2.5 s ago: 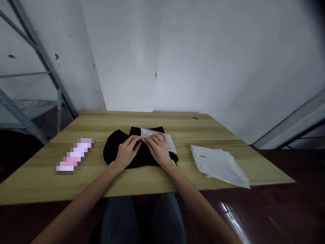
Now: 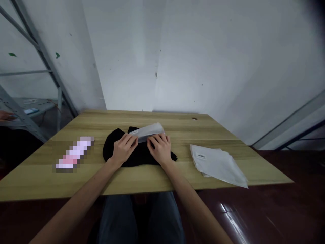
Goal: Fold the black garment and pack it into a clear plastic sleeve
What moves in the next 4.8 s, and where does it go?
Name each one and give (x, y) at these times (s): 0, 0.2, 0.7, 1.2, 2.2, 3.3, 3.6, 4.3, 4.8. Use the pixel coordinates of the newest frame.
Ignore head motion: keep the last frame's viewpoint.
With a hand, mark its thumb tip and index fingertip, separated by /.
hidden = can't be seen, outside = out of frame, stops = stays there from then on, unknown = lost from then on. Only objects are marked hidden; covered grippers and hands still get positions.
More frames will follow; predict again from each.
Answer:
clear plastic sleeve: (147, 131) (145, 129) (140, 133) (135, 130) (133, 130) (136, 131) (136, 129) (140, 131) (142, 135)
small folded black garment: (151, 143) (151, 143) (151, 143) (151, 143) (150, 143) (151, 140) (148, 136) (142, 136) (145, 139)
left hand: (136, 139)/(139, 140) (137, 140)/(139, 139) (139, 139)/(137, 137) (132, 137)/(132, 140) (131, 137)/(132, 140) (136, 139)/(138, 139) (136, 138)/(138, 136) (138, 140)/(142, 138) (132, 143)/(137, 140)
right hand: (149, 139)/(147, 139) (149, 139)/(148, 140) (146, 141)/(144, 134) (158, 140)/(160, 142) (154, 141)/(157, 141) (157, 140)/(158, 131) (151, 137)/(156, 128) (138, 133)/(144, 127) (161, 146)/(159, 140)

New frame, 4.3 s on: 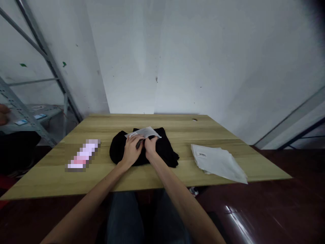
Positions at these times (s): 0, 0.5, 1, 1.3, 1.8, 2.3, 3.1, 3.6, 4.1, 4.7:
clear plastic sleeve: (144, 133) (146, 137) (147, 136) (144, 139) (144, 139) (146, 143) (150, 144) (151, 138) (149, 138) (147, 138)
small folded black garment: (145, 138) (148, 140) (150, 139) (147, 140) (147, 141) (148, 144) (150, 145) (152, 139) (150, 139) (148, 138)
left hand: (142, 141)/(145, 139) (137, 144)/(141, 141) (146, 143)/(148, 140) (155, 149)/(159, 142) (157, 147)/(161, 146) (148, 151)/(150, 152) (136, 134)/(132, 140) (136, 131)/(136, 129) (148, 138)/(148, 131) (148, 143)/(146, 134)
right hand: (142, 135)/(147, 129) (164, 147)/(161, 141) (163, 143)/(159, 142) (162, 144)/(159, 145) (161, 145)/(158, 144) (165, 148)/(163, 150) (163, 138)/(164, 144) (165, 131)/(165, 134) (154, 136)/(153, 129) (152, 141)/(153, 134)

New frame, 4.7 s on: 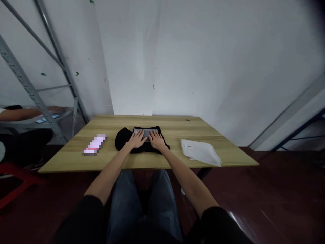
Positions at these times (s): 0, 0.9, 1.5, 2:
left hand: (147, 138)/(145, 131) (137, 152)/(137, 142) (136, 154)/(137, 143) (136, 154)/(136, 143)
right hand: (149, 137)/(151, 132) (150, 154)/(151, 145) stops

